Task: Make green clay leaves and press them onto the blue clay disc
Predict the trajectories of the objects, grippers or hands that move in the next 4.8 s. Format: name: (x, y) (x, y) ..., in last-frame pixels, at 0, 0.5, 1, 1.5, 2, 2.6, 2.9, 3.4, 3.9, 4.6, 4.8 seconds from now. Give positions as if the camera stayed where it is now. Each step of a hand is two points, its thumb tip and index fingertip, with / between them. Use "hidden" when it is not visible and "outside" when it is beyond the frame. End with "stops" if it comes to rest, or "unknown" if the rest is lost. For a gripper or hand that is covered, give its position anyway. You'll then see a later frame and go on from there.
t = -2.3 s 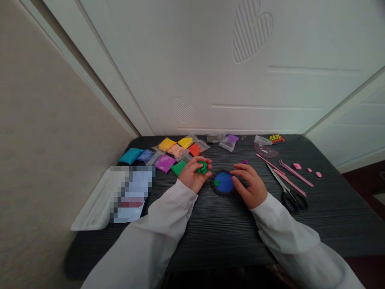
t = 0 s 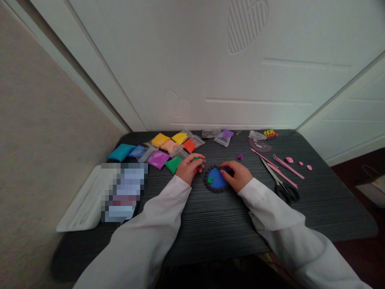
left hand: (204, 161)/(204, 158) (204, 160)/(204, 164) (210, 156)/(214, 154) (214, 166)/(217, 165) (216, 166)/(217, 166) (217, 165)/(216, 166) (216, 165)/(216, 166) (217, 165)/(217, 165) (217, 166)/(221, 164) unknown
right hand: (222, 172)/(220, 167) (224, 170)/(222, 163) (232, 165)/(228, 160) (229, 165)/(226, 164) (229, 166)/(226, 164) (223, 166)/(220, 165) (222, 165)/(219, 165) (226, 165)/(221, 163) (222, 171)/(221, 168) (225, 167)/(223, 165) (225, 167)/(224, 166)

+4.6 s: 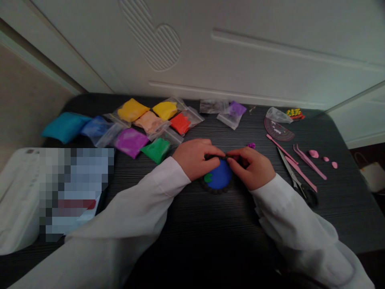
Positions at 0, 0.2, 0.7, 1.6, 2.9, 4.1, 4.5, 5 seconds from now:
right hand: (230, 160)/(227, 156) (231, 161)/(229, 157) (233, 164)/(227, 160) (231, 166)/(231, 164) (237, 169)/(234, 166) (236, 173)/(234, 170) stops

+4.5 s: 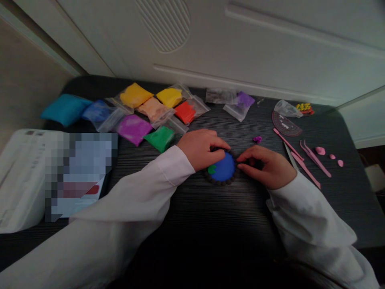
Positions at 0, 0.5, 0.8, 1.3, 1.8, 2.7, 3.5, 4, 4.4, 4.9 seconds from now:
left hand: (224, 152)/(229, 148) (225, 151)/(229, 148) (224, 152)/(229, 148) (222, 150)/(230, 143) (220, 148)/(225, 149) (221, 149)/(225, 149) (219, 149)/(225, 149) (215, 145)/(221, 148) (216, 147)/(220, 149) (214, 147)/(216, 147)
right hand: (240, 167)/(238, 162) (241, 166)/(238, 161) (240, 166)/(237, 161) (245, 159)/(237, 151) (236, 163)/(227, 149) (234, 163)/(227, 148) (239, 162)/(231, 153) (242, 161)/(233, 153) (240, 162)/(232, 154) (236, 162)/(229, 145)

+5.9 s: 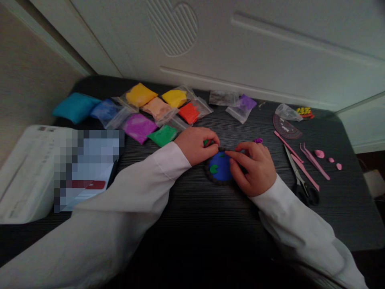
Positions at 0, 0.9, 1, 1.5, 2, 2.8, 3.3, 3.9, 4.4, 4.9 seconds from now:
left hand: (218, 147)/(219, 147) (217, 148)/(222, 147) (217, 148)/(222, 147) (217, 147)/(222, 146) (218, 146)/(222, 145) (217, 146)/(221, 148) (218, 160)/(219, 160) stops
right hand: (232, 164)/(226, 154) (227, 162)/(223, 154) (226, 162)/(223, 154) (227, 160)/(225, 155) (225, 157)/(225, 154) (227, 157)/(224, 152) (225, 156)/(223, 152) (229, 154)/(226, 151) (223, 156)/(221, 153) (229, 154)/(227, 152)

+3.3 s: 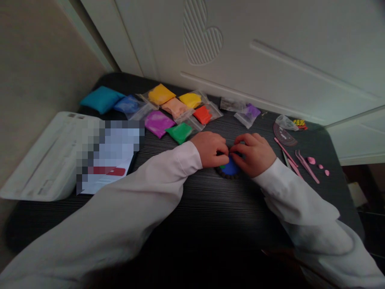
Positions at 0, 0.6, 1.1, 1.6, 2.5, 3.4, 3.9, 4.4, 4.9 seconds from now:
green clay lump: hidden hidden hidden hidden hidden (242, 171) (263, 205) (241, 199) (239, 197)
left hand: (227, 157)/(226, 158) (227, 155)/(226, 158) (226, 155)/(227, 158) (227, 155)/(227, 158) (225, 153)/(228, 156) (247, 178)/(246, 157) (265, 213)/(262, 193) (245, 197)/(245, 197) (240, 193)/(247, 192)
right hand: (232, 155)/(230, 152) (237, 153)/(234, 151) (231, 155)/(229, 153) (237, 153)/(235, 152) (246, 154)/(244, 153) (248, 188)/(244, 172) (270, 219)/(280, 211) (261, 201)/(263, 197) (254, 199)/(253, 193)

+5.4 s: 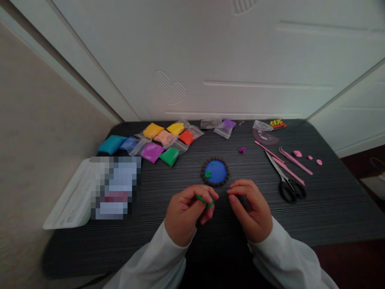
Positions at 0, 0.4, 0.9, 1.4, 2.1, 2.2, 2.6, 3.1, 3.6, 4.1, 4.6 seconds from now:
green clay lump: (205, 201) (205, 194) (205, 197) (214, 196) (223, 200) (223, 198) (224, 201) (223, 207) (226, 203) (219, 198) (219, 204)
left hand: (211, 198)/(210, 204) (203, 196)/(214, 181) (210, 199)/(207, 185) (215, 201)/(213, 189) (215, 196)/(214, 191) (214, 199)/(219, 193) (221, 210)/(227, 202) (220, 209)/(226, 214) (219, 208)/(217, 202) (220, 210)/(222, 190) (218, 207)/(224, 218)
right hand: (233, 199)/(229, 194) (233, 199)/(228, 194) (234, 199)/(228, 194) (221, 207)/(220, 191) (230, 201)/(227, 195) (231, 202)/(229, 196) (228, 211)/(231, 186) (230, 206)/(227, 205) (237, 202)/(240, 197) (225, 206)/(224, 200) (233, 206)/(225, 189)

